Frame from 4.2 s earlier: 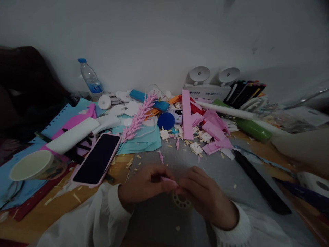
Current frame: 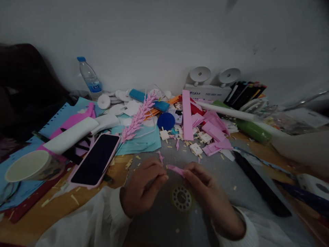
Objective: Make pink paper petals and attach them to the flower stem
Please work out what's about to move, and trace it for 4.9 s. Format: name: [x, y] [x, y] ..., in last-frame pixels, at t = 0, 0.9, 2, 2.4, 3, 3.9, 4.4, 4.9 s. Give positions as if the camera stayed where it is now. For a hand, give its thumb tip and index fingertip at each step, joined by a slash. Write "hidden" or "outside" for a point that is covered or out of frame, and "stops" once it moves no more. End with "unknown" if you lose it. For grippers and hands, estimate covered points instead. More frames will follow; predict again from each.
twisted pink paper petal: [176, 170] [176, 178] [178, 180] [178, 183] [177, 178] [175, 177] [178, 180] [178, 181]
left hand: [164, 175]/[165, 185] [175, 180]/[172, 175] [171, 181]/[175, 186] [175, 179]/[174, 187] [172, 180]/[173, 185] [173, 177]/[171, 182] [176, 181]/[172, 188] [176, 179]/[176, 187]
right hand: [183, 170]/[183, 178] [174, 177]/[178, 180] [175, 183]/[177, 180] [177, 185]/[175, 184] [174, 179]/[174, 179] [173, 175]/[176, 184] [176, 183]/[175, 176] [178, 182]/[176, 183]

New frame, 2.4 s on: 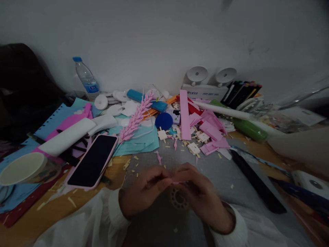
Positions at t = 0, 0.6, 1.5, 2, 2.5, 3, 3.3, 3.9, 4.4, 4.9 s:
twisted pink paper petal: [175, 183] [175, 178] [173, 177] [176, 180] [176, 181] [174, 181] [174, 182] [168, 179] [171, 191] [172, 187]
left hand: [172, 179]/[172, 187] [169, 180]/[171, 185] [170, 177]/[168, 183] [173, 181]/[170, 188] [173, 179]/[173, 187] [173, 181]/[171, 189] [173, 180]/[171, 194] [175, 180]/[174, 186] [169, 183]/[175, 185] [176, 193]/[174, 189]
right hand: [174, 185]/[172, 184] [172, 179]/[172, 179] [170, 175]/[173, 184] [174, 183]/[173, 176] [175, 182]/[173, 183] [175, 178]/[176, 187] [177, 184]/[171, 184] [174, 187]/[171, 182] [178, 182]/[176, 192] [178, 187]/[178, 196]

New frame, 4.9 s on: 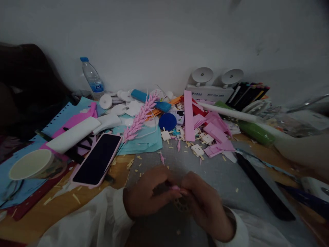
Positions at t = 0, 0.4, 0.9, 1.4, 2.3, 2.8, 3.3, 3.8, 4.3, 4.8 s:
twisted pink paper petal: [175, 188] [176, 184] [163, 142] [168, 148] stops
pink paper square: hidden hidden hidden hidden [215, 124] [205, 118] [205, 136] [200, 157] [196, 160] [195, 160]
white tissue sheet: [107, 121] [107, 121] [107, 121] [107, 121] [107, 121] [107, 121] [107, 121] [107, 121] [109, 121] [120, 133]
left hand: [181, 194]/[178, 189] [178, 185]/[175, 188] [169, 145]/[167, 139] [186, 132]/[184, 130] [213, 125]/[213, 126] [202, 125]/[208, 114] [204, 146]/[206, 128] [205, 156]/[199, 164] [113, 125]/[112, 122] [116, 119]/[116, 125]
right hand: [182, 188]/[182, 197] [183, 184]/[184, 194] [199, 163]/[214, 180] [192, 169]/[204, 185] [204, 157]/[209, 174] [207, 155]/[214, 173] [217, 146]/[210, 142] [212, 157]/[208, 156] [206, 157]/[202, 155] [209, 162]/[216, 151]

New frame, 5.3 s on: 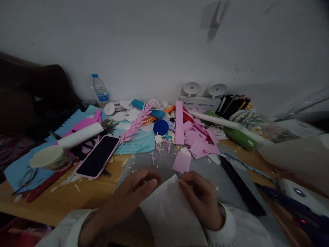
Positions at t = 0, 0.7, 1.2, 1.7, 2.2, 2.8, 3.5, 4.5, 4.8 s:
white tissue sheet: [170, 214] [166, 218] [128, 171] [105, 142] stops
small white tissue strip: hidden hidden [158, 177] [174, 185] [178, 175] [169, 176] [163, 176] [161, 175] [166, 182]
left hand: [158, 182]/[161, 186] [169, 190]/[168, 197] unknown
right hand: [179, 180]/[180, 188] [178, 191]/[172, 193] [177, 196]/[173, 199] [183, 170]/[184, 173] [188, 169]/[187, 170] [180, 173]/[178, 177] [169, 185]/[168, 184] [171, 180]/[167, 178] [165, 179]/[170, 179]

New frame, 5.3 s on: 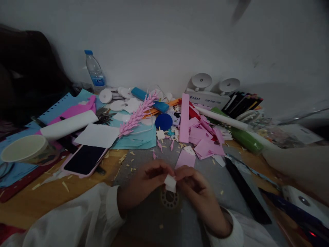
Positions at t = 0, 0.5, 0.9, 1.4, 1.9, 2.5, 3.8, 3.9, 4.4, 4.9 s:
pink paper square: [186, 160] [186, 160] [186, 160] [186, 160] [186, 160] [186, 160] [165, 173] [163, 175] [159, 186] [157, 190]
small white tissue strip: [170, 183] [174, 179] [175, 181] [174, 178] [173, 178] [179, 174] [173, 173] [177, 166] [173, 168] [168, 171]
left hand: [172, 176]/[173, 175] [176, 179]/[170, 176] [176, 180]/[171, 186] [172, 177]/[169, 185] [171, 176]/[170, 186] [170, 174]/[168, 183] [165, 161]/[166, 167] [163, 162]/[163, 167] [162, 172]/[165, 175] [163, 177]/[167, 179]
right hand: [178, 179]/[177, 180] [177, 177]/[177, 172] [177, 173]/[178, 176] [176, 176]/[176, 174] [179, 179]/[176, 181] [182, 170]/[181, 174] [177, 171]/[177, 174] [180, 166]/[179, 168] [175, 167]/[175, 166] [171, 172]/[171, 173]

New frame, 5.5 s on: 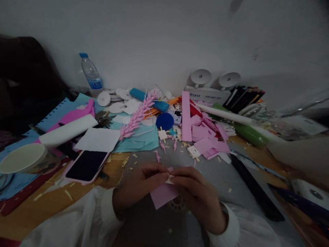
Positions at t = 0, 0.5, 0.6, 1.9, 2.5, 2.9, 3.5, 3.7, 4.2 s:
pink paper square: [164, 191] [162, 190] [164, 191] [168, 194] [167, 192] [168, 191] [168, 198] stops
left hand: [168, 174]/[169, 181] [169, 177]/[173, 180] [170, 179]/[175, 179] [172, 181]/[171, 179] [168, 178]/[172, 180] [167, 177]/[170, 180] [168, 176]/[169, 184] [170, 177]/[169, 186] [171, 179]/[172, 187]
right hand: [176, 184]/[168, 181] [173, 180]/[176, 181] [174, 179]/[178, 180] [176, 176]/[177, 179] [175, 176]/[175, 176] [173, 177]/[172, 176] [173, 173]/[171, 177] [172, 176]/[170, 179] [170, 178]/[170, 181]

